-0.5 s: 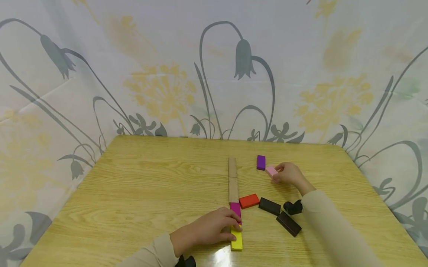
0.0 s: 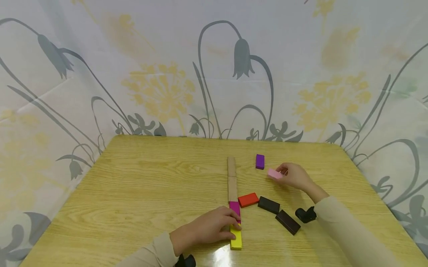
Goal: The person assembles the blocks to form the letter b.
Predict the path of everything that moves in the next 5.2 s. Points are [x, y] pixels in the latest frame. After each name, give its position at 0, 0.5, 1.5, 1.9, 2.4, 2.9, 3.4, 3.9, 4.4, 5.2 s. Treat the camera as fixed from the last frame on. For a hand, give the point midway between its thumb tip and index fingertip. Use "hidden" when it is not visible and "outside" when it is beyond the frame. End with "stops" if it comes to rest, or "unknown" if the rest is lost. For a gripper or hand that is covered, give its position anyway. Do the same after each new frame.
pink block: [275, 174] [279, 199] [291, 249] [289, 247] [291, 245] [288, 247] stops
right hand: [277, 177] [281, 201] [292, 245] [291, 244] [292, 242] [291, 227] [291, 220] [288, 210] [272, 173] [262, 166]

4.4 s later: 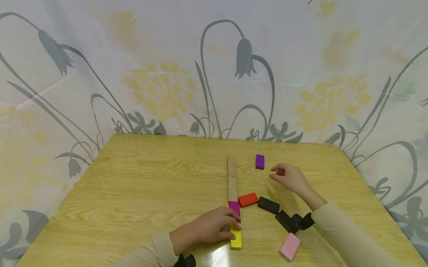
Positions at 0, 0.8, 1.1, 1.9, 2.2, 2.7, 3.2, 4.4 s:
pink block: [290, 247] [290, 247] [290, 247] [290, 247] [290, 247] [290, 247] [289, 247] [278, 241]
purple block: [260, 162] [258, 160] [257, 161] [259, 196] [257, 224] [254, 243] stops
right hand: [272, 173] [262, 166] [263, 165] [264, 199] [263, 225] [259, 243] [285, 240] [282, 239]

